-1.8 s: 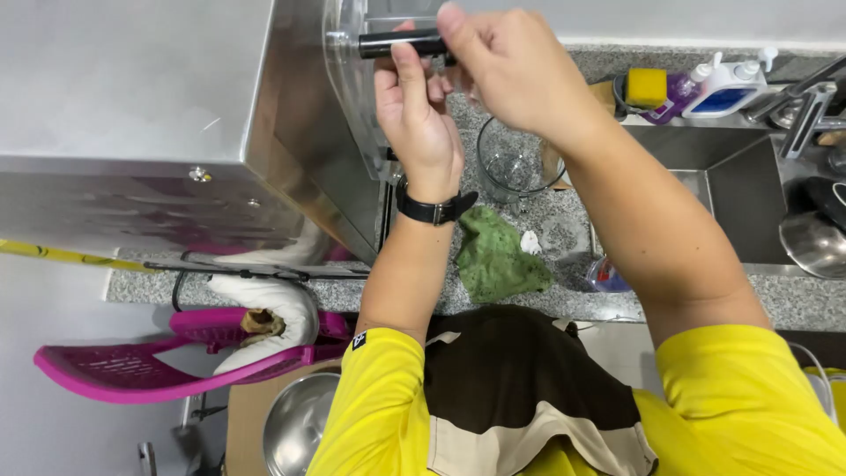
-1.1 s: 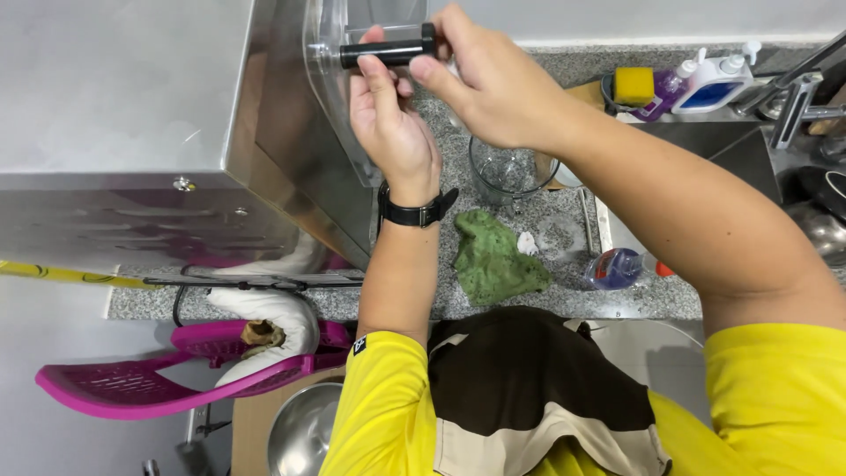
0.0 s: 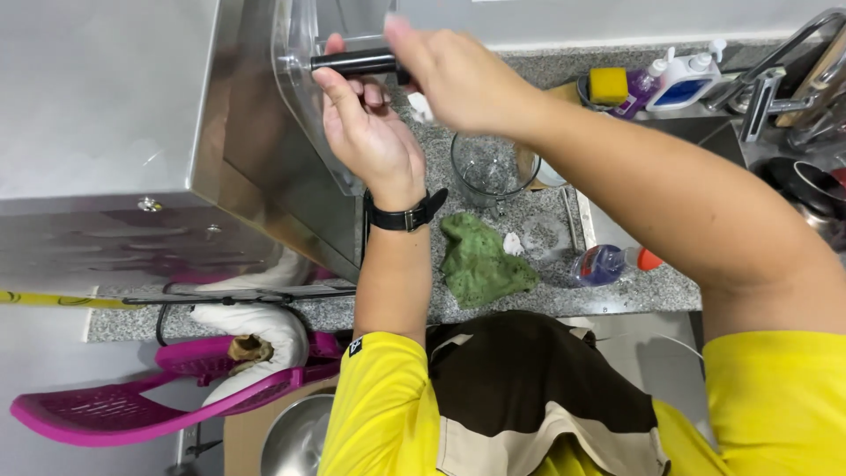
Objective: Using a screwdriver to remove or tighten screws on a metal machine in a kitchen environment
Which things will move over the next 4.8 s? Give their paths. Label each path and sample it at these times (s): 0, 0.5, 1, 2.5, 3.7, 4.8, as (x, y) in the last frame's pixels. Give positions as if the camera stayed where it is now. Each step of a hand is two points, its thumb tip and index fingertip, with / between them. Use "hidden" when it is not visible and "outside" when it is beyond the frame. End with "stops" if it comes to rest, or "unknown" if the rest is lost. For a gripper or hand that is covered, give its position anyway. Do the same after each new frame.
crumpled white tissue: (420, 106) (431, 113) hidden (443, 109) hidden hidden
right hand: (387, 25)/(415, 93) (393, 0)/(411, 113) (383, 75)/(409, 58) (392, 14)/(419, 91) (398, 52)/(411, 53) (384, 91)/(397, 29)

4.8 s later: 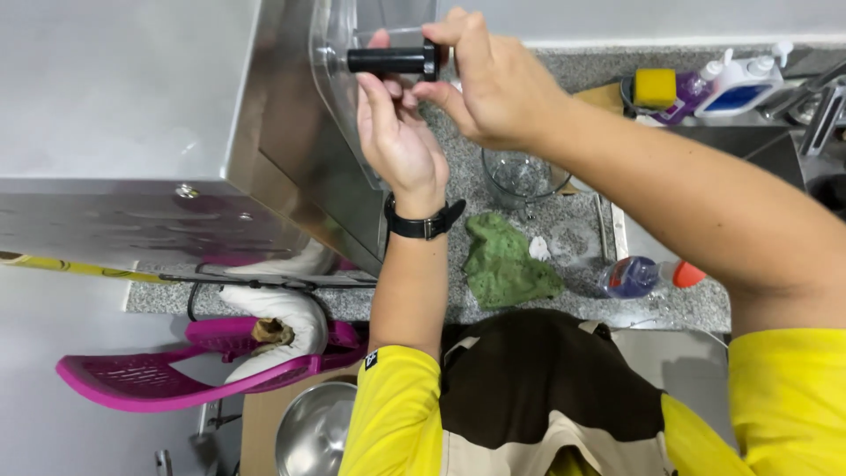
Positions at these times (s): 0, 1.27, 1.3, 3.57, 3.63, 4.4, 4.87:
black star knob with long shaft: (397, 59) (398, 60) (397, 60) (368, 74) stops
black star knob with long shaft: hidden hidden hidden (612, 63) (648, 115) (632, 268) (612, 234)
crumpled white tissue: hidden hidden hidden (646, 74) (681, 121) (731, 234) (743, 250)
left hand: (360, 81)/(378, 39) (356, 75)/(389, 43) (356, 75)/(389, 44) (593, 199)/(569, 135) (632, 209)/(603, 135) (657, 295)/(664, 239) (634, 225)/(647, 217)
right hand: (419, 89)/(437, 26) (413, 88)/(435, 36) (413, 89)/(435, 37) (629, 120)/(678, 118) (638, 143)/(682, 142) (724, 230)/(739, 220) (745, 244)/(754, 242)

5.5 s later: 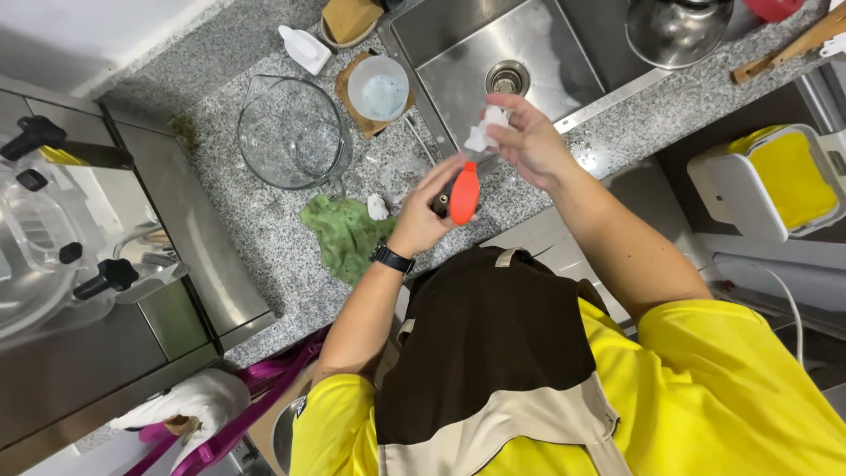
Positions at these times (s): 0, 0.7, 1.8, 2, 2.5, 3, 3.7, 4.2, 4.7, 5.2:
black star knob with long shaft: (443, 202) (441, 204) (366, 220) (366, 240) (366, 242) (360, 235) (318, 268) (311, 284) (293, 242) (306, 248)
crumpled white tissue: (488, 128) (495, 138) (352, 240) (361, 234) (356, 216) hidden hidden (327, 288) (263, 240) (285, 195)
left hand: (479, 219)/(465, 166) (476, 227)/(459, 163) (302, 233)/(371, 190) (302, 227)/(377, 190) (299, 215)/(383, 182) (312, 218)/(311, 169) (314, 273)/(286, 246) (276, 294)/(254, 272) (281, 241)/(291, 226) (279, 252)/(306, 230)
right hand: (488, 131)/(489, 102) (492, 142)/(495, 116) (368, 278)/(350, 269) (376, 268)/(359, 262) (375, 263)/(352, 249) (374, 228)/(357, 228) (311, 259)/(298, 265) (310, 264)/(305, 263) (292, 267)/(271, 268) (325, 219)/(303, 219)

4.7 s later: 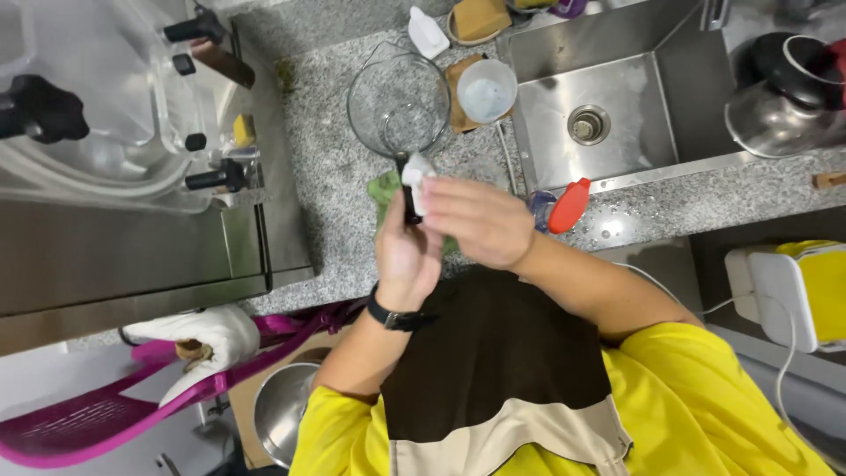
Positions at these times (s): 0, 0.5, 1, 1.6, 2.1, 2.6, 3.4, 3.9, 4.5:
black star knob with long shaft: (410, 196) (430, 203) (443, 194) (476, 211) (478, 212) (483, 222) (520, 207) (504, 201) (467, 216)
crumpled white tissue: (418, 177) (458, 142) (482, 212) (528, 228) (557, 189) (561, 210) (558, 204) (544, 201) (507, 217)
left hand: (398, 191)/(415, 179) (406, 199)/(435, 186) (441, 195)/(457, 193) (471, 206)/(483, 194) (467, 216)/(468, 197) (490, 233)/(470, 219) (513, 222)/(514, 182) (502, 206)/(504, 184) (454, 212)/(463, 207)
right hand: (431, 213)/(418, 206) (486, 175)/(464, 170) (503, 240)/(476, 246) (522, 230)/(519, 222) (563, 191)/(557, 180) (558, 213)/(567, 202) (544, 182)/(533, 162) (536, 178)/(532, 158) (493, 199)/(498, 177)

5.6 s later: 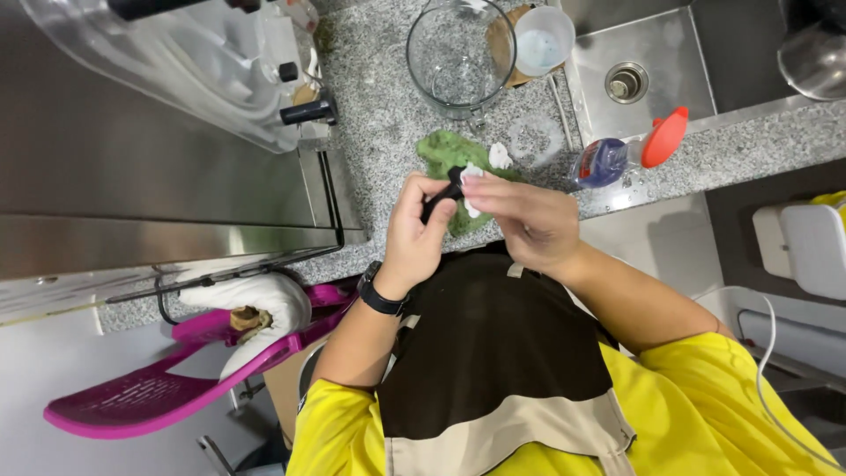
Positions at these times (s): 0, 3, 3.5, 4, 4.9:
black star knob with long shaft: (443, 196) outside outside outside outside
crumpled white tissue: (473, 189) hidden hidden outside hidden
left hand: (450, 198)/(447, 187) outside outside outside (435, 224)/(431, 209)

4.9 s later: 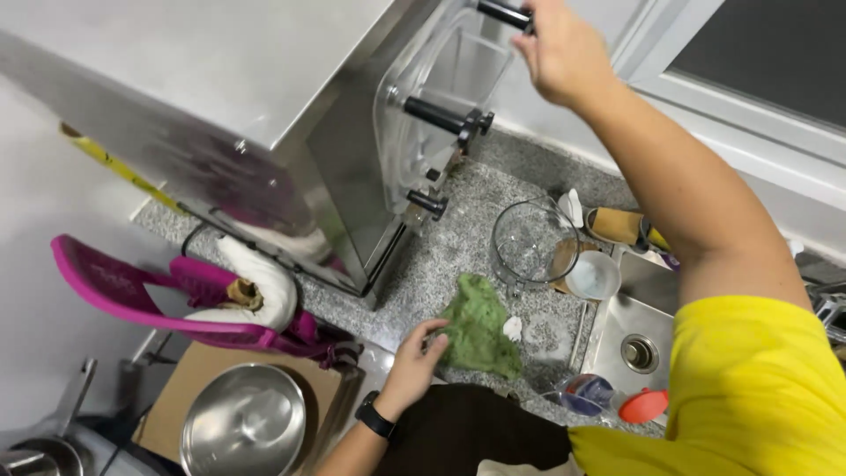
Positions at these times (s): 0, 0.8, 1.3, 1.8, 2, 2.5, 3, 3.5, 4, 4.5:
crumpled white tissue: hidden hidden (542, 63) (541, 62) (541, 61) hidden hidden hidden hidden (512, 177)
left hand: (446, 339)/(449, 327) (396, 358)/(404, 347) (402, 353)/(410, 344) (406, 354)/(412, 345) (412, 335)/(421, 327) (412, 145)/(431, 125) (415, 223)/(421, 220) (420, 218)/(436, 210) (432, 284)/(443, 284) (461, 294)/(471, 300)
right hand: (523, 46)/(525, 3) (530, 12)/(530, 20) outside/(515, 32) (524, 13)/(521, 26) (551, 23)/(529, 43) (456, 138)/(475, 109) (431, 205)/(448, 181) (440, 202)/(451, 195) (489, 116)/(490, 125) (508, 142)/(507, 157)

